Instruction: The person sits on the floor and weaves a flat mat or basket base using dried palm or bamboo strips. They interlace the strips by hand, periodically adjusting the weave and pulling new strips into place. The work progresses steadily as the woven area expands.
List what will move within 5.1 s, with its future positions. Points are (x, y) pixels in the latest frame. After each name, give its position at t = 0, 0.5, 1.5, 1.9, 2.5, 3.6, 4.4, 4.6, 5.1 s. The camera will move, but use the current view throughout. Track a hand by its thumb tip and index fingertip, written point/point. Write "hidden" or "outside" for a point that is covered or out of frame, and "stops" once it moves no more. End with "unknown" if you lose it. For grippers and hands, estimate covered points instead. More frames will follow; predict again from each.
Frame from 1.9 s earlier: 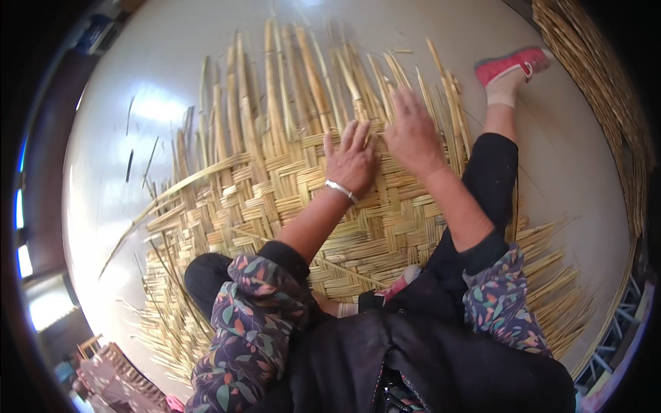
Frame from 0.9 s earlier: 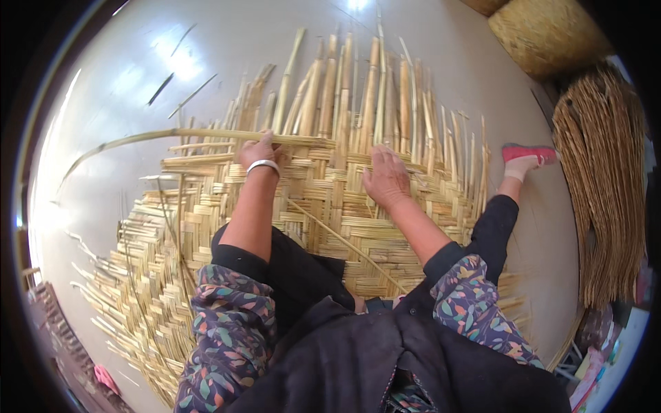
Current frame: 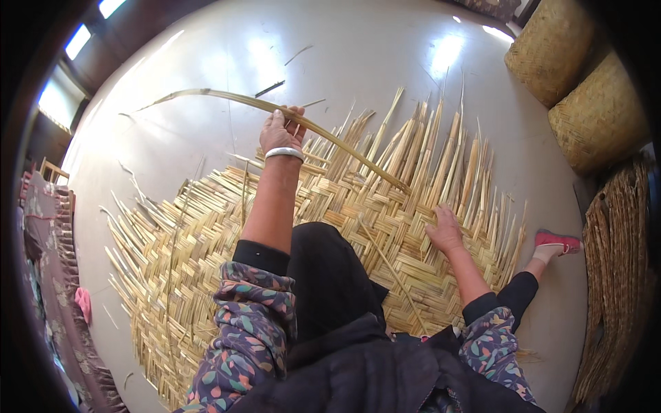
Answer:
long dried reed strip: (263, 105) (367, 70) (342, 213) (348, 217) (354, 190) stops
short flat reed strip: hidden hidden (360, 174) (360, 174) (369, 162) (399, 159) (351, 155) (349, 159) (343, 161)
left hand: (276, 111)/(285, 108) (377, 137)/(385, 144) (345, 178)/(336, 161) (382, 234)/(369, 232) (363, 176)/(367, 181) (403, 177)/(399, 174) (371, 172)/(371, 167) (372, 178)/(372, 174) (327, 152)/(328, 152)
right hand: (429, 224)/(436, 209) (401, 69)/(376, 74) (409, 240)/(411, 237) (441, 252)/(444, 253) (401, 196)/(406, 192) (413, 190)/(418, 194) (411, 194)/(408, 190) (415, 201)/(408, 193) (413, 195)/(409, 193)

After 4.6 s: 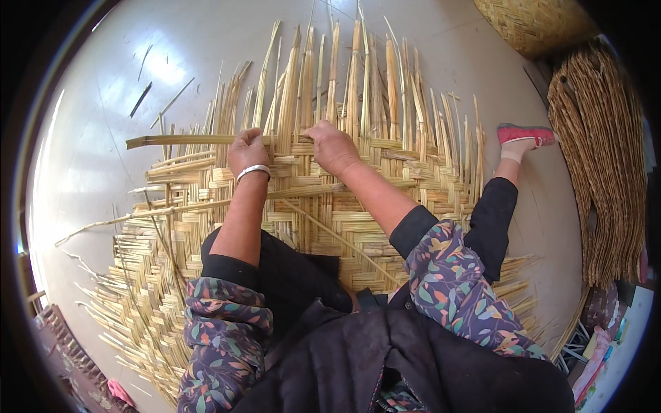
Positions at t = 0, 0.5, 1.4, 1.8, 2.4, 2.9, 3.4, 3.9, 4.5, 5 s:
long dried reed strip: (212, 204) (212, 204) (212, 204) (212, 204) (212, 204) (212, 204) (212, 204) (239, 214) (376, 250) (396, 229)
short flat reed strip: (212, 139) (210, 143) (224, 104) (237, 109) (218, 123) (201, 142) (198, 149) (188, 145) stops
left hand: (258, 137)/(258, 132) (195, 135)/(197, 134) (231, 112)/(233, 105) (244, 120)/(242, 112) (232, 111)/(233, 109) (214, 140)/(214, 137) (209, 148)/(209, 144) (255, 194)/(244, 193) (269, 197)/(264, 194) (303, 177)/(295, 175)
right hand: (318, 143)/(308, 137) (313, 140)/(307, 139) (259, 132)/(265, 132) (259, 133)/(266, 134) (257, 137)/(261, 135) (266, 139)/(264, 137) (269, 155)/(264, 154) (301, 214)/(297, 200) (358, 185)/(346, 185) (386, 183)/(378, 184)

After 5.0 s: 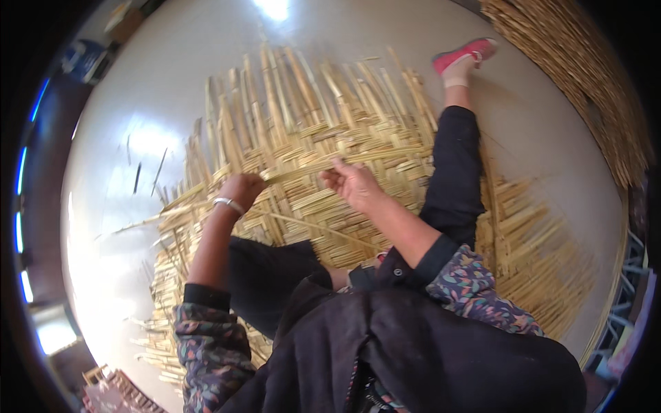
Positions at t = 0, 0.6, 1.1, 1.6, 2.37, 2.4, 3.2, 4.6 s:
long dried reed strip: (268, 180) (216, 152) (212, 146) (207, 141) (211, 137) (211, 138) (207, 138) (211, 127)
left hand: (263, 185)/(260, 187) (222, 147)/(223, 148) (219, 142)/(221, 144) (214, 140)/(216, 144) (218, 141)/(220, 144) (217, 141)/(220, 144) (216, 139)/(219, 140) (220, 135)/(221, 136)
right hand: (335, 160)/(330, 164) (277, 116)/(280, 117) (267, 108)/(276, 109) (259, 116)/(263, 113) (265, 128)/(274, 118) (267, 128)/(276, 118) (248, 71)/(233, 103) (290, 87)/(286, 83)

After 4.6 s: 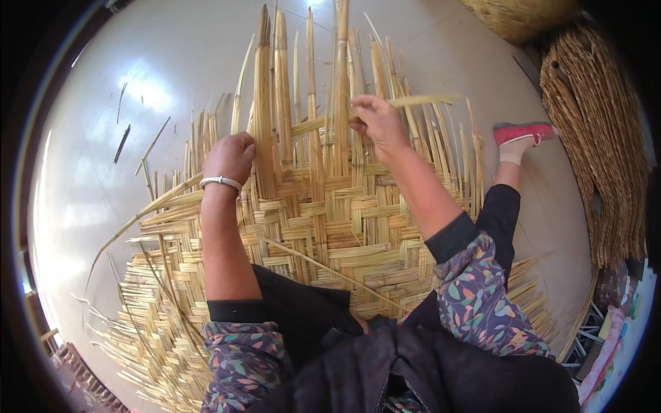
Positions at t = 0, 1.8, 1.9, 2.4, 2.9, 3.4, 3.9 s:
long dried reed strip: (255, 139) (284, 165) (285, 165) (272, 169) (292, 162) (326, 153) (315, 155)
left hand: (252, 145)/(249, 144) (248, 166)/(244, 168) (246, 167)/(243, 169) (243, 184)/(233, 175) (263, 158)/(256, 152) (355, 158)/(350, 148) (358, 142)/(344, 144)
right hand: (354, 108)/(350, 102) (349, 153)/(364, 150) (348, 155)/(362, 150) (347, 151)/(362, 147) (359, 149)/(368, 147) (404, 160)/(397, 162) (399, 119)/(398, 117)

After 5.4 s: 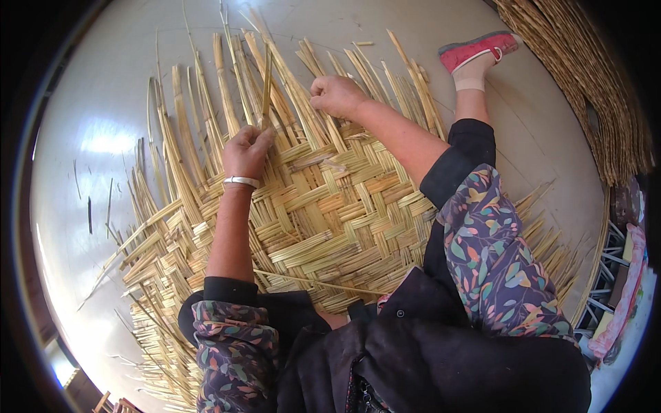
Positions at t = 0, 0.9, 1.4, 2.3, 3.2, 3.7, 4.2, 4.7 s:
left hand: (270, 132)/(264, 142) (260, 134)/(255, 142) (262, 135)/(258, 140) (264, 146)/(263, 142) (317, 133)/(316, 120) (335, 124)/(323, 123) (332, 114)/(320, 117) (323, 112)/(313, 117)
right hand: (314, 101)/(316, 101) (281, 117)/(286, 108) (277, 123)/(279, 109) (353, 116)/(349, 110) (364, 111)/(361, 102) (350, 72)/(345, 82) (325, 63)/(326, 80) (327, 100)/(327, 94)

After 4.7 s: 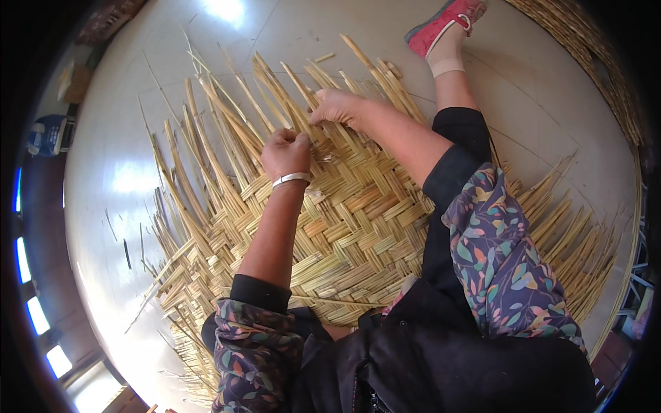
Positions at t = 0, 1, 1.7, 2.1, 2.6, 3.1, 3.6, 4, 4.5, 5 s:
long dried reed strip: (253, 189) (261, 188) (257, 188) (255, 188) (258, 186) (253, 189) (253, 189) (253, 189) (210, 224) (182, 236)
left hand: (304, 135)/(297, 141) (316, 138)/(309, 141) (315, 142)/(313, 142) (314, 141)/(312, 141) (314, 141)/(313, 140) (299, 142)/(295, 132) (325, 169)/(309, 149) (330, 170)/(314, 149) (207, 239)/(204, 231) (170, 249)/(171, 250)
right hand: (306, 121)/(307, 113) (322, 122)/(315, 107) (338, 99)/(343, 92) (331, 104)/(333, 101) (329, 103)/(332, 99) (343, 118)/(346, 105) (348, 120)/(349, 108) (352, 118)/(355, 102) (251, 214)/(238, 189) (242, 228)/(233, 202)

